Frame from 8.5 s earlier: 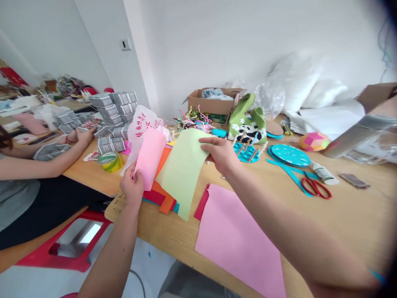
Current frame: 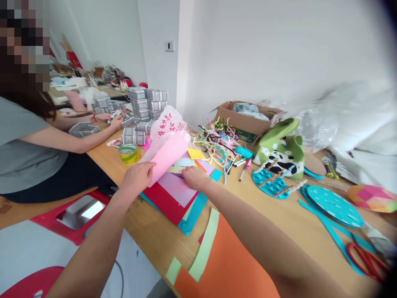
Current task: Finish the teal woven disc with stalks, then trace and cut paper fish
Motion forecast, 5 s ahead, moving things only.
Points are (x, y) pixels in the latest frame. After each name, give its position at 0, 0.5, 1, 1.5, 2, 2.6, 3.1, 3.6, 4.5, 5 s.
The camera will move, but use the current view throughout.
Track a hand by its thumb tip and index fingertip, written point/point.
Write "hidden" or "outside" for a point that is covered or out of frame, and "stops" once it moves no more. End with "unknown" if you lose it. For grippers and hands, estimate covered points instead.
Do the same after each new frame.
purple paper piece: hidden (180, 171) (179, 159) (215, 179) (251, 272) (251, 281) (248, 293) stops
pink paper sheet with cut edge: (167, 153) (166, 154) (165, 152) (167, 155) (169, 162) (170, 170) (174, 172) (174, 172) (174, 171) (171, 169)
red paper sheet: (166, 201) (166, 201) (166, 201) (166, 201) (166, 201) (166, 201) (178, 211) (180, 209) (184, 185) (182, 182)
lavender paper sheet: (180, 189) (180, 189) (180, 189) (180, 189) (180, 189) (180, 189) (195, 186) (193, 185) hidden hidden
right hand: (187, 177)/(185, 177) (191, 166)/(185, 165) (195, 151)/(192, 151) (241, 171)/(238, 174) outside outside (202, 196)/(203, 192) (202, 191)/(203, 189) (180, 221)/(180, 205) (178, 216)/(180, 212)

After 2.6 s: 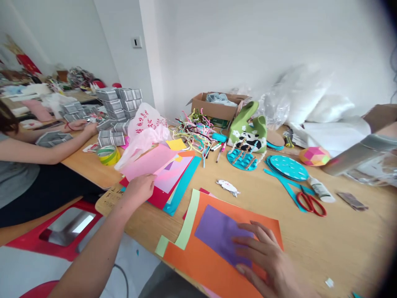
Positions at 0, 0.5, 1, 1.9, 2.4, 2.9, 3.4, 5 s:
purple paper piece: (223, 234) (221, 243) stops
green paper sheet: hidden hidden (174, 176) (174, 176) (174, 176) (174, 174) (172, 174) (180, 164)
red paper sheet: (158, 198) (164, 199) (166, 196) (166, 174) (164, 172) (162, 175) (159, 177) hidden
left hand: (152, 180)/(156, 176) (162, 187)/(160, 185) (167, 187)/(159, 185) (158, 185)/(167, 183) (154, 181)/(162, 181) (152, 187)/(158, 188) (155, 192)/(155, 192) unknown
right hand: (243, 265)/(231, 252) (180, 179)/(181, 175) (181, 175)/(182, 174) (164, 205)/(164, 191) (161, 201)/(164, 198) (160, 196)/(161, 195) (159, 187)/(159, 190) (171, 172)/(169, 173)

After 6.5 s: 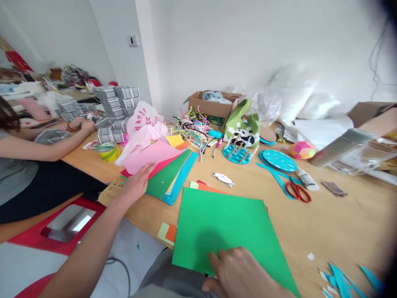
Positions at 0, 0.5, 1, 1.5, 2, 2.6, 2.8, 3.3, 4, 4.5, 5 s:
green paper sheet: (226, 236) (219, 231) stops
yellow paper sheet: hidden hidden hidden hidden hidden (165, 180) (165, 177) (165, 175) (163, 171) (163, 168) (165, 165)
red paper sheet: (160, 167) (156, 170) (156, 176) (157, 174) (155, 173) (156, 170) (156, 167) (155, 165) (154, 164) (143, 171) (127, 170)
green paper sheet: (163, 180) (163, 180) (157, 181) (160, 178) (161, 178) (160, 170) hidden hidden hidden hidden hidden
left hand: (146, 177)/(155, 164) (146, 184)/(158, 182) (151, 188)/(156, 187) (154, 183)/(149, 192) (153, 182)/(148, 192) (153, 181)/(150, 186) (151, 178)/(145, 188) (151, 176)/(139, 186) (150, 176)/(142, 185) (147, 178)/(144, 160) (146, 173)/(147, 169)
right hand: (205, 277)/(216, 268) (169, 192)/(167, 187) (170, 186)/(167, 187) (175, 177)/(171, 179) (170, 188)/(167, 187) (168, 180)/(165, 176) (167, 193)/(167, 181) (168, 189)/(170, 187) (175, 170)/(172, 172) (173, 166)/(169, 167) (174, 168)/(169, 168)

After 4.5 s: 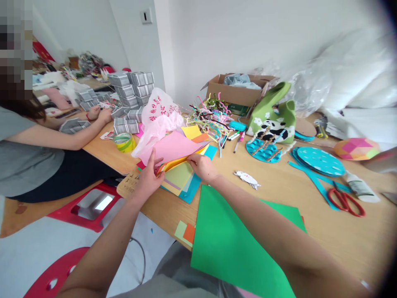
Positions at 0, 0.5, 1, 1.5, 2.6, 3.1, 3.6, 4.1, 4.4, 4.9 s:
yellow paper sheet: (179, 162) (182, 160) (186, 156) (193, 160) outside (267, 268) (281, 270) (326, 275) stops
pink paper sheet with cut edge: (169, 147) (168, 148) (163, 147) (162, 146) (166, 150) (172, 154) stops
red paper sheet: (160, 167) (143, 164) (158, 164) (158, 164) (165, 169) (170, 178) (177, 187) stops
left hand: (163, 173)/(159, 153) (162, 167)/(162, 163) (156, 167)/(158, 158) (155, 167)/(158, 159) (160, 170)/(161, 162) (161, 180)/(169, 171) (164, 185)/(173, 174) outside/(242, 251) (215, 282)/(242, 250) (231, 297)/(243, 248)
right hand: (190, 162)/(185, 162) (191, 163)/(185, 163) (191, 160)/(186, 159) (203, 165)/(196, 166) (243, 291)/(231, 268) (218, 275)/(221, 267) (220, 279)/(227, 275) (269, 239)/(270, 204) (272, 228)/(273, 198) (271, 219)/(277, 211)

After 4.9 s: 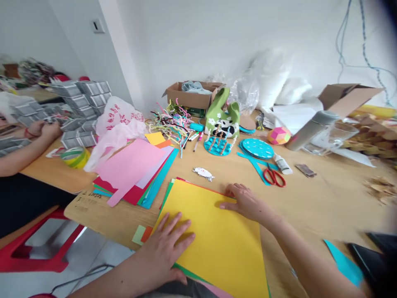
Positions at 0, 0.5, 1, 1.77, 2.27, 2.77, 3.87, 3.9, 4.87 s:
orange paper sheet: (146, 234) (146, 234) (146, 234) (146, 234) (242, 273) hidden (142, 239) (141, 239) (152, 214)
green paper sheet: (189, 276) (189, 276) (189, 276) (189, 276) (171, 242) (173, 214) (162, 266) (162, 265) (180, 168)
yellow paper sheet: (212, 232) (212, 232) (212, 232) (212, 232) (213, 219) (214, 215) (206, 232) (205, 232) (206, 205)
pink paper sheet: (217, 291) (217, 291) (217, 291) (217, 291) (216, 266) (223, 229) (210, 289) (209, 286) (213, 253)
red paper sheet: (181, 179) (181, 179) (181, 179) (181, 179) (183, 163) (178, 187) hidden hidden hidden
left hand: (184, 288)/(196, 238) (187, 287)/(194, 240) (187, 285)/(194, 241) (187, 284)/(195, 241) (171, 209)/(162, 179) unknown
right hand: (219, 204)/(226, 197) (211, 198)/(220, 196) (208, 197)/(219, 197) (212, 204)/(212, 200) (220, 188)/(216, 186) (232, 202)/(228, 203) (216, 196)/(215, 190) (215, 191)/(213, 186) (210, 156)/(206, 151)

